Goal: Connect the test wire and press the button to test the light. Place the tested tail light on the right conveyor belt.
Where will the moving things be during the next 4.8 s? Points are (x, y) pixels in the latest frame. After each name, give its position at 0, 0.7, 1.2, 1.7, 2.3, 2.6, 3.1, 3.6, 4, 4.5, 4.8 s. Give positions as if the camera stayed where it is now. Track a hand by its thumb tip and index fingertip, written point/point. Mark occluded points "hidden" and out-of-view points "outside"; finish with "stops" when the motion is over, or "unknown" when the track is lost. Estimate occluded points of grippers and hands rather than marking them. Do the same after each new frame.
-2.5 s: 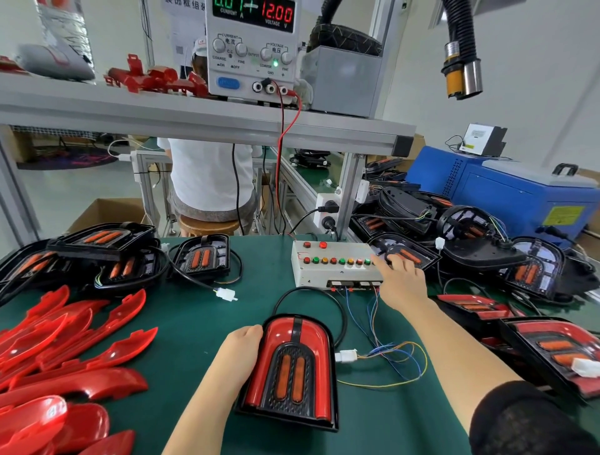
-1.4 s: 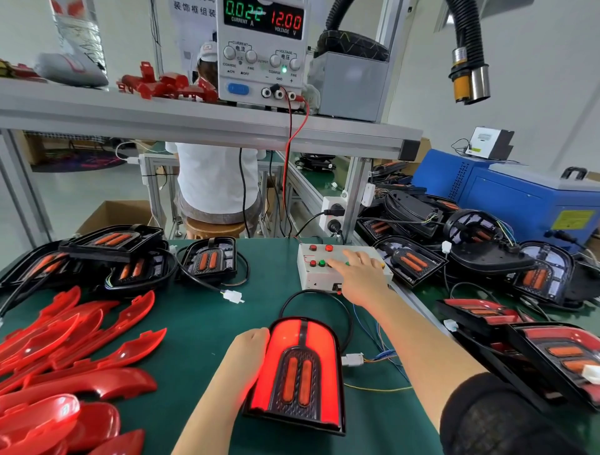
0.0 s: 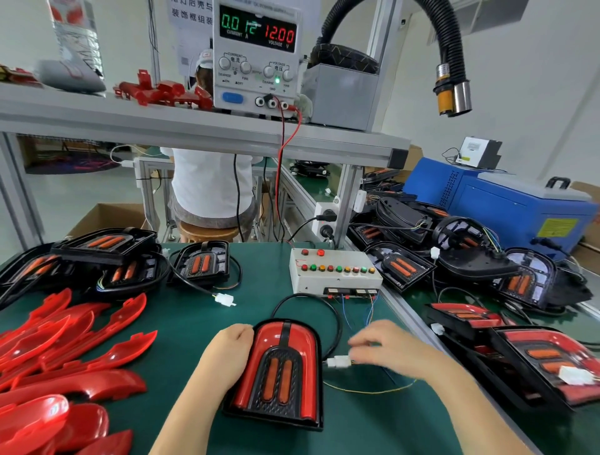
red and black tail light: (279, 373) (265, 368) (242, 369) (251, 368) (260, 367) (267, 361) (272, 319) (451, 290) (490, 297) (514, 280) (499, 300)
colored test wires with white connector: (345, 361) (348, 352) (394, 328) (374, 334) (352, 339) stops
left hand: (247, 326)/(258, 338) (354, 359)/(343, 344) (323, 355)/(313, 350) (247, 330)/(211, 323) (256, 356)/(223, 362) (257, 346)/(254, 357) (247, 312)/(262, 306) (422, 271)/(429, 282) (443, 281)/(435, 288) (468, 276)/(466, 283) (471, 292)/(463, 297)
right hand: (346, 354)/(346, 353) (352, 357)/(348, 359) (402, 332)/(399, 347) (326, 354)/(310, 341) (296, 347)/(282, 388) (279, 351)/(275, 366) (297, 303)/(291, 293) (462, 286)/(449, 287) (503, 293)/(494, 305) (525, 278)/(549, 288) (520, 296)/(522, 310)

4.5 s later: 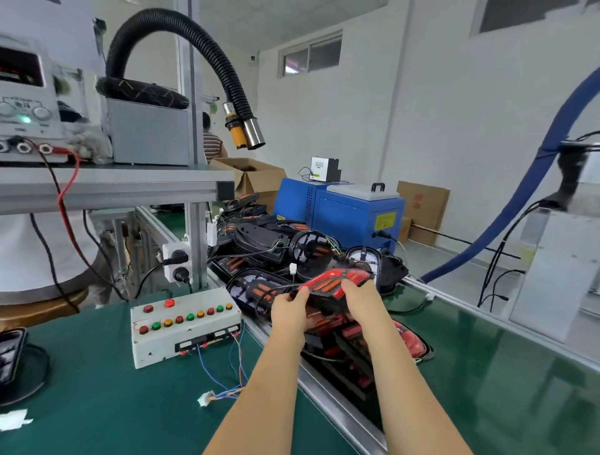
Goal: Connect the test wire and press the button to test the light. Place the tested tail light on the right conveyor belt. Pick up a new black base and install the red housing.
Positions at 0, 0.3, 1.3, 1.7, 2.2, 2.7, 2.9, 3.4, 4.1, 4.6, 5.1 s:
red and black tail light: (332, 287) (330, 305) (192, 359) stops
black tail light base with orange reflectors: outside outside outside outside outside outside (0, 418) outside outside outside outside
left hand: (306, 290)/(306, 297) (314, 303)/(311, 309) outside outside outside outside outside outside outside outside outside/(37, 447)
right hand: (345, 280)/(366, 281) (348, 296)/(355, 305) (70, 387)/(76, 375) outside outside (17, 397)/(43, 371) (92, 355)/(106, 352) (115, 430)/(114, 436) (105, 447)/(106, 441) outside/(100, 442) outside

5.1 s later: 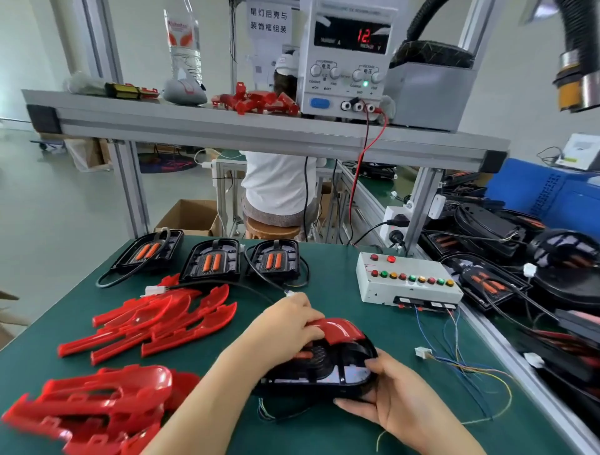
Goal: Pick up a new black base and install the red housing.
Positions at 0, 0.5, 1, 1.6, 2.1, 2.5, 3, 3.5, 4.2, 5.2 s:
black tail light base with orange reflectors: (314, 362) (311, 369) (317, 374) (322, 372) (324, 371) (321, 372) (324, 375) (326, 375) (327, 375) (324, 356)
curved red housing piece: (326, 331) (329, 334) (336, 335) (333, 336) (339, 336) (342, 334) (341, 336) (337, 338) (335, 338) (320, 328)
left hand: (322, 322)/(325, 322) (323, 327)/(332, 312) (327, 327)/(336, 304) (324, 337)/(319, 324) (326, 334)/(319, 330) (326, 329)/(323, 325) (326, 338)/(323, 331) (328, 314)/(314, 326) (311, 310)/(321, 291) (295, 300)/(282, 309)
right hand: (357, 369)/(340, 351) (360, 351)/(335, 342) (351, 346)/(343, 325) (354, 347)/(349, 327) (360, 345)/(350, 327) (368, 332)/(348, 326) (363, 336)/(351, 328) (366, 337)/(353, 327) (369, 332)/(356, 323) (365, 344)/(343, 340)

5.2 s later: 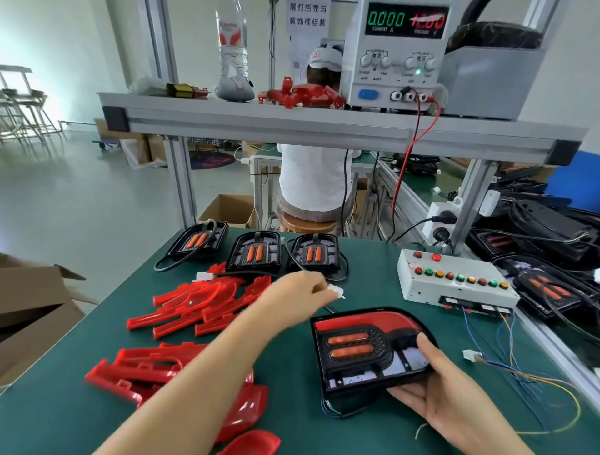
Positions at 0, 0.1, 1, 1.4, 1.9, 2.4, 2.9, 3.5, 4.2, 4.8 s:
black tail light base with orange reflectors: (369, 349) (368, 349) (369, 348) (368, 350) (367, 349) (368, 353) (364, 348) (366, 349) (371, 349) (384, 340)
curved red housing piece: (366, 321) (365, 320) (367, 320) (365, 320) (365, 320) (370, 320) (361, 322) (360, 322) (365, 320) (376, 308)
curved red housing piece: (164, 356) (164, 356) (168, 348) (204, 345) (203, 317) (338, 297) (406, 360) (407, 366) (408, 367) (403, 362)
left hand: (339, 292)/(326, 301) (294, 315)/(283, 314) outside/(240, 403) (241, 376)/(249, 307) (202, 321)/(194, 313) (343, 289)/(348, 277) (405, 408)/(401, 364) (394, 394)/(394, 360) (388, 400)/(389, 358) (367, 356)/(331, 326)
right hand: (412, 341)/(387, 335) (412, 342)/(387, 338) (411, 339)/(389, 337) (411, 339)/(388, 337) (417, 333)/(386, 336) (426, 332)/(387, 340) (433, 335)/(387, 344) (421, 342)/(396, 335) (412, 352)/(401, 333) (428, 342)/(417, 326)

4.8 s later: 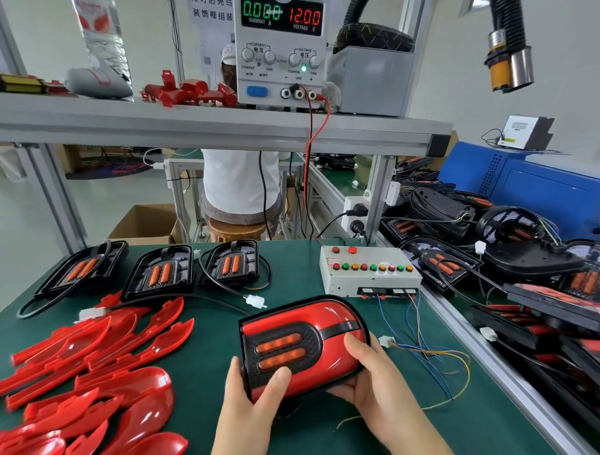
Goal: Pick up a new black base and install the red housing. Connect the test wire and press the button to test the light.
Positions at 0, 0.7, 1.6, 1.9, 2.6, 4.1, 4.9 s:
black tail light base with orange reflectors: (300, 349) (304, 352) (321, 350) (334, 384) (314, 397) (321, 389) (321, 389)
curved red housing piece: (290, 316) (293, 318) (306, 316) (312, 358) (294, 372) (301, 371) (301, 371)
curved red housing piece: (317, 370) (322, 374) (344, 372) (368, 394) (348, 396) (355, 389) (355, 389)
colored test wires with white connector: (386, 341) (386, 341) hidden hidden hidden (373, 322) (364, 330)
left hand: (283, 370)/(247, 344) (282, 385)/(271, 356) (307, 390)/(301, 358) (240, 347)/(231, 368) (150, 309)/(156, 305) (348, 308)/(355, 302) (357, 317)/(364, 312)
right hand: (339, 344)/(331, 327) (345, 345)/(333, 330) (366, 330)/(349, 319) (365, 346)/(360, 356) (343, 328)/(339, 337) (389, 328)/(390, 324) (375, 329)/(378, 332)

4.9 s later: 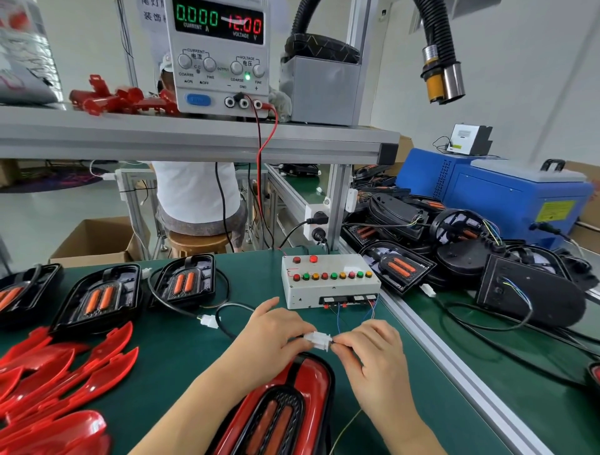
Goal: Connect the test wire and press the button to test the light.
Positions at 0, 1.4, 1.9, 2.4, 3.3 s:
black tail light base with orange reflectors: (279, 415) (264, 381) stops
curved red housing piece: (253, 401) (233, 367) (233, 369) stops
curved red housing piece: (314, 409) (291, 366) stops
colored test wires with white connector: (324, 342) (334, 334) stops
left hand: (314, 331)/(322, 324) (221, 344)/(229, 344) unknown
right hand: (332, 341)/(336, 344) (327, 290)/(317, 272) (320, 286)/(295, 266) (338, 284)/(321, 259) (335, 291)/(314, 266)

